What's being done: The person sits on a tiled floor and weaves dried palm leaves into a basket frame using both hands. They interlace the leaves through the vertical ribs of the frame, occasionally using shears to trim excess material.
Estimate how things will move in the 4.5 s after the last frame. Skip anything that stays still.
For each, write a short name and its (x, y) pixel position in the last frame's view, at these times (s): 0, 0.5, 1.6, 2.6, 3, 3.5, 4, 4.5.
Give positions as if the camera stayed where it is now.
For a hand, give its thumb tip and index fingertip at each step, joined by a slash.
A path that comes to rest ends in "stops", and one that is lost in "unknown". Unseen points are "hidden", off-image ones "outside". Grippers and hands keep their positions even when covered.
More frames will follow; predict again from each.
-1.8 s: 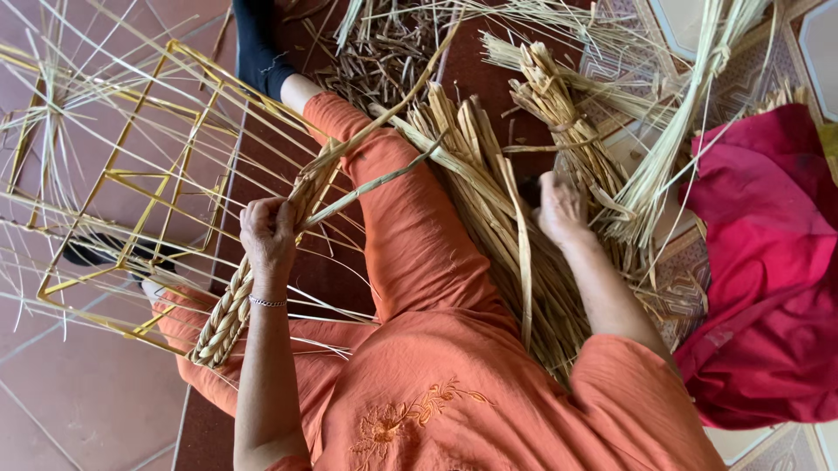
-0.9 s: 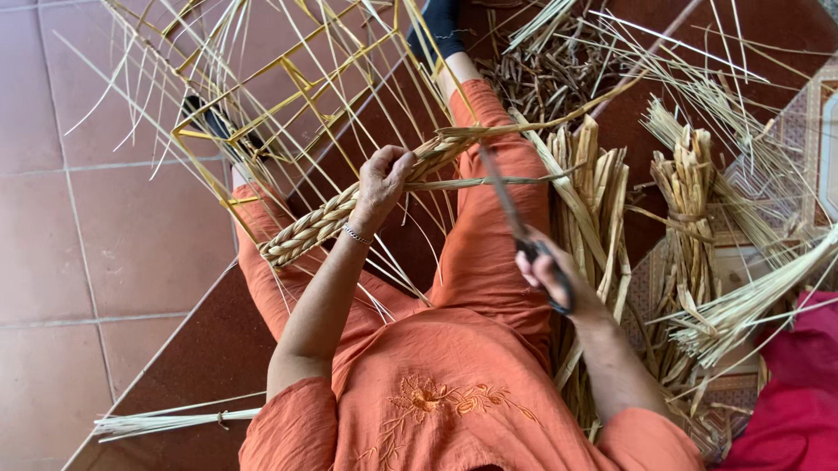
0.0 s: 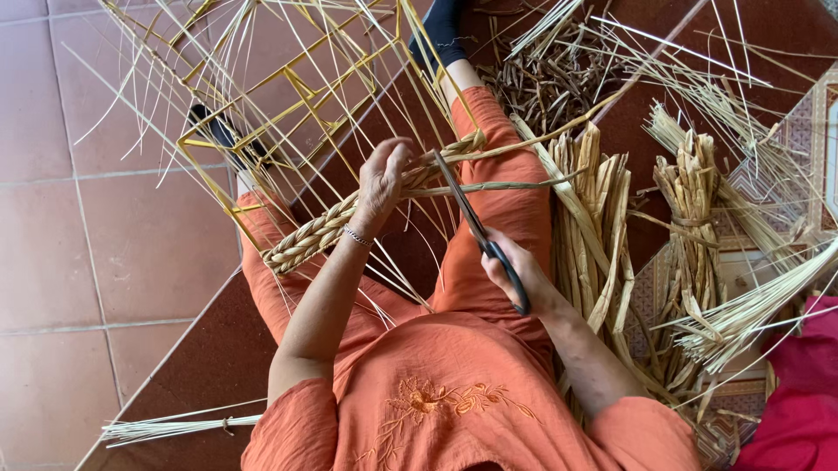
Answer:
yellow wire basket frame with woven rim: (288, 105) (312, 96) (303, 123) (303, 123) (274, 158) (305, 155) stops
black-handled shears: (482, 238) (568, 260) (588, 251) (617, 271) stops
slender dried leaf strip: (537, 140) (559, 97) (387, 149) (503, 222) (524, 166) (529, 170) (535, 151) hidden
left hand: (405, 148)/(412, 144) (472, 138)/(469, 138) (497, 164)/(499, 167) (433, 241)/(427, 236) (363, 207)/(362, 202) (378, 200)/(378, 186) (389, 203)/(387, 200) (384, 184)/(381, 176)
right hand: (489, 265)/(477, 228) (566, 290)/(531, 250) (570, 251)/(550, 228) (592, 220)/(591, 212) (427, 187)/(430, 181) (401, 178)/(407, 179) (406, 196)/(412, 181) (419, 204)/(423, 187)

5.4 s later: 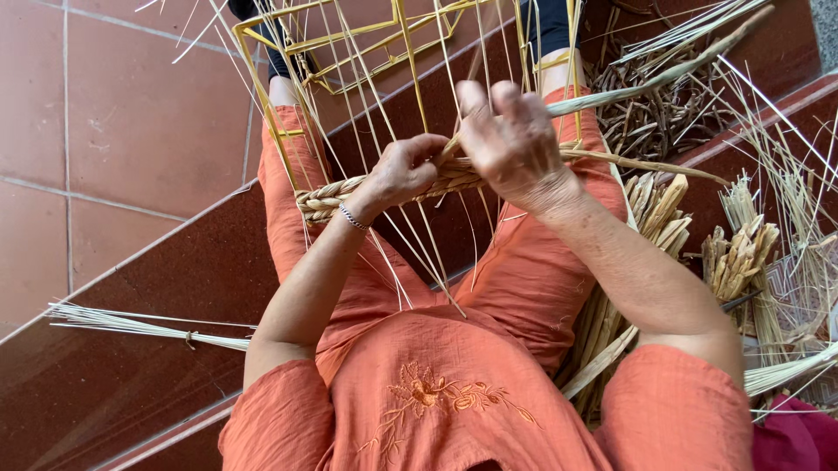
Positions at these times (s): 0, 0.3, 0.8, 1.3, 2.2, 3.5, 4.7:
yellow wire basket frame with woven rim: (406, 79) (407, 77) (409, 76) (409, 73) (409, 70) (417, 65) (407, 63)
left hand: (440, 160)/(452, 142) (469, 168)/(445, 158) (444, 165)/(438, 163) (443, 141)/(441, 127) (464, 161)/(463, 149) (461, 142)/(459, 125) (492, 137)/(481, 144)
right hand: (476, 113)/(480, 123) (488, 140)/(509, 147) (462, 153)/(486, 139) (484, 204)/(501, 177) (483, 138)/(490, 141) (506, 164)/(512, 172) (535, 145)/(543, 140)

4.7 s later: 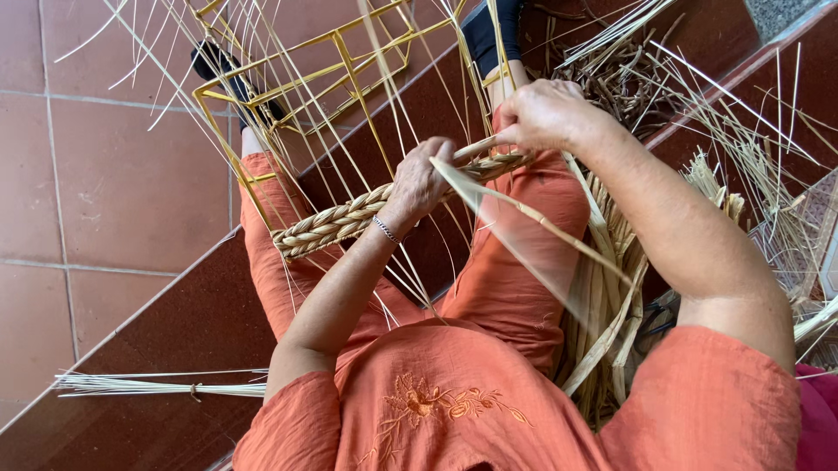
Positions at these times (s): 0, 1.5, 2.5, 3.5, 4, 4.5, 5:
yellow wire basket frame with woven rim: (347, 92) (338, 91) (325, 86) (326, 80) (331, 73) (337, 81) (334, 72)
broad bent dried leaf strip: hidden hidden hidden hidden hidden (637, 141) (638, 166)
left hand: (456, 148)/(449, 155) (472, 172)/(467, 163) (450, 147)/(440, 135) (444, 152)/(442, 144) (453, 159)/(451, 154) (464, 175)/(459, 169) (459, 143)/(446, 108)
right hand: (498, 149)/(506, 143) (496, 126)/(508, 134) (509, 167)/(527, 179) unknown

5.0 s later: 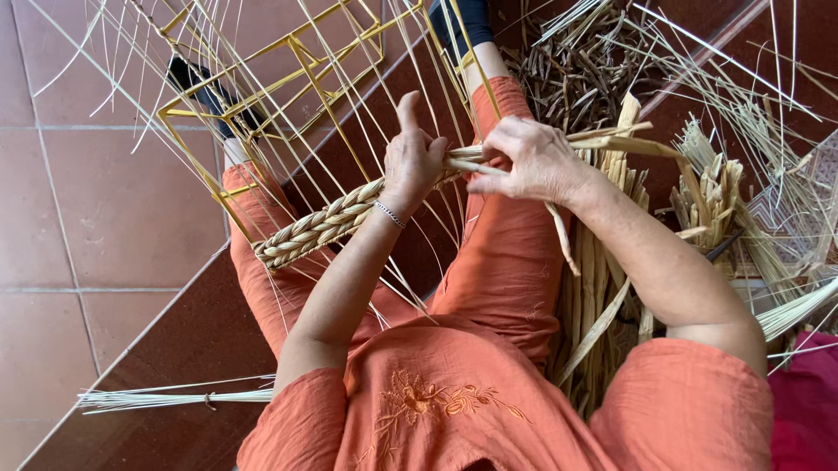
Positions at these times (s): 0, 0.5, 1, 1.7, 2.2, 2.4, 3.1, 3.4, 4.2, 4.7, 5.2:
yellow wire basket frame with woven rim: (301, 85) (300, 83) (294, 83) (289, 81) (280, 74) (281, 70) (280, 82) (283, 82) (270, 86) stops
broad bent dried leaf strip: (626, 144) (633, 140) (539, 160) (559, 158) (540, 153) (530, 153) (460, 118) (461, 120) (522, 107) (524, 109) (528, 121)
left hand: (439, 140)/(421, 106) (458, 162)/(460, 140) (457, 140)/(451, 130) (437, 122)/(423, 107) (432, 121)/(434, 92) (450, 117)/(453, 116) (474, 154)/(468, 144) (476, 157)/(470, 149) (473, 147)/(457, 136) (474, 144)/(461, 129) (446, 128)/(453, 131)
right hand: (479, 176)/(494, 155) (486, 101)/(484, 96) (487, 136)/(501, 122) (543, 135)/(553, 140) (565, 151)/(580, 138) (543, 157)/(549, 153) (478, 67)/(473, 57) (479, 71)/(471, 63) (551, 83)/(545, 116) (559, 93)/(544, 115) (558, 122)/(556, 119)

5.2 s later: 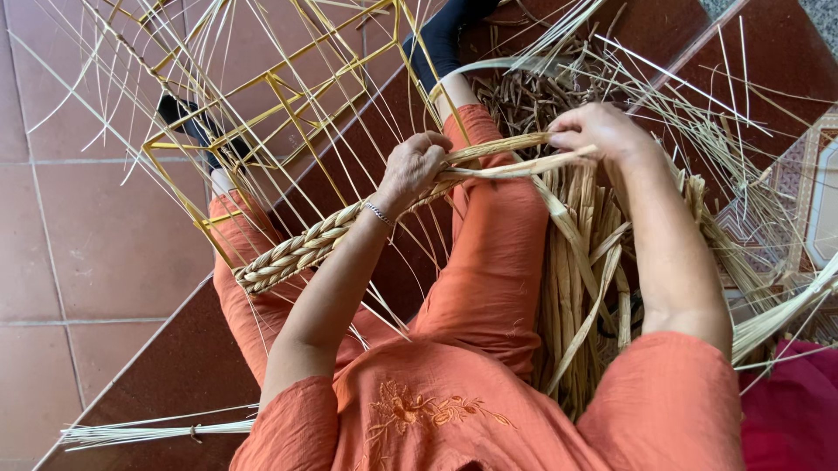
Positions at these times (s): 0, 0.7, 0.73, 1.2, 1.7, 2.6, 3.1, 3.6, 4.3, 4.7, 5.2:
yellow wire basket frame with woven rim: (272, 111) (270, 111) (269, 111) (272, 113) (285, 110) (298, 132) (317, 124) (327, 119) (336, 121) (331, 122) (323, 129)
broad bent dried leaf strip: (517, 141) (543, 158) (542, 155) (583, 161) (596, 175) (591, 181) (586, 167) (580, 160) (579, 156) (578, 160) (574, 162)
left hand: (440, 150)/(447, 152) (442, 144)/(433, 141) (441, 143)/(431, 136) (467, 163)/(459, 155) (454, 142)/(439, 129) (448, 153)/(443, 152) (445, 155)/(439, 151) (436, 152)/(429, 148) (434, 151)/(427, 145) (433, 153)/(426, 147) (431, 158)/(424, 152)
right hand: (546, 142)/(544, 139) (479, 157)/(495, 155) (482, 161)/(493, 155) (483, 143)/(482, 141) (476, 144)/(471, 132) (487, 108)/(475, 117) (638, 82)/(629, 85) (732, 161)/(714, 161) (702, 163)/(701, 165) (693, 175)/(687, 181) (730, 172)/(723, 180)

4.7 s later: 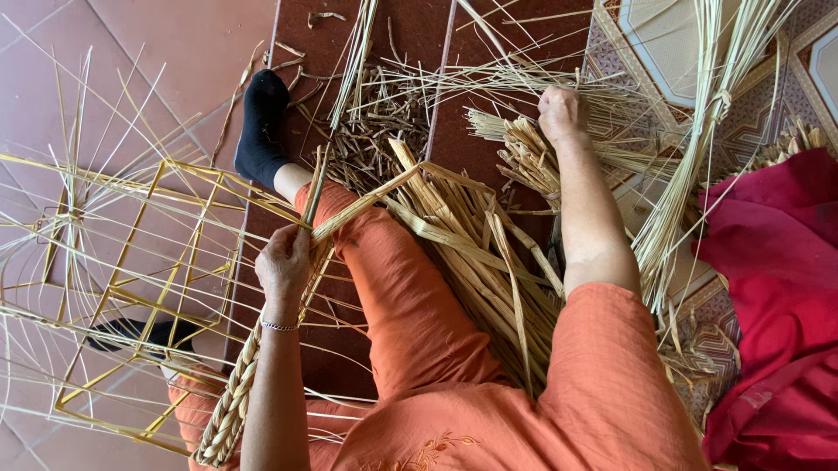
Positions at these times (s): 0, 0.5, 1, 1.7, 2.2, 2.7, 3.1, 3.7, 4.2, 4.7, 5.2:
yellow wire basket frame with woven rim: (151, 288) (150, 296) (159, 282) (158, 314) (158, 314) (158, 314) (158, 314) (175, 308) (168, 310) (179, 293) (174, 298)
broad bent dried leaf strip: (399, 179) (397, 182) (395, 178) (391, 219) (391, 219) (391, 219) (391, 219) (391, 219) (391, 219) (391, 219) (425, 175)
thin pale reed: hidden (519, 78) (558, 127) (404, 155) (359, 182) (353, 202) (369, 212) (449, 118) (423, 118) (572, 107) (580, 234)
left hand: (303, 231)/(298, 228) (305, 235)/(300, 232) (301, 238)/(292, 225) (424, 232)/(423, 211) (353, 233)/(354, 213) (331, 240)/(339, 222) (278, 258)/(283, 251) (343, 246)/(343, 237) (358, 245)/(357, 235) (379, 211)/(378, 195) (401, 157)/(399, 157)
right hand: (551, 106)/(547, 115) (570, 91)/(567, 101) (629, 172)/(629, 173) (477, 249)/(475, 247) (406, 237)/(402, 235) (390, 245)/(385, 240) (394, 221)/(394, 217) (367, 225)/(366, 224) (381, 208)/(372, 203) (531, 153)/(526, 154) (609, 169)/(605, 167)

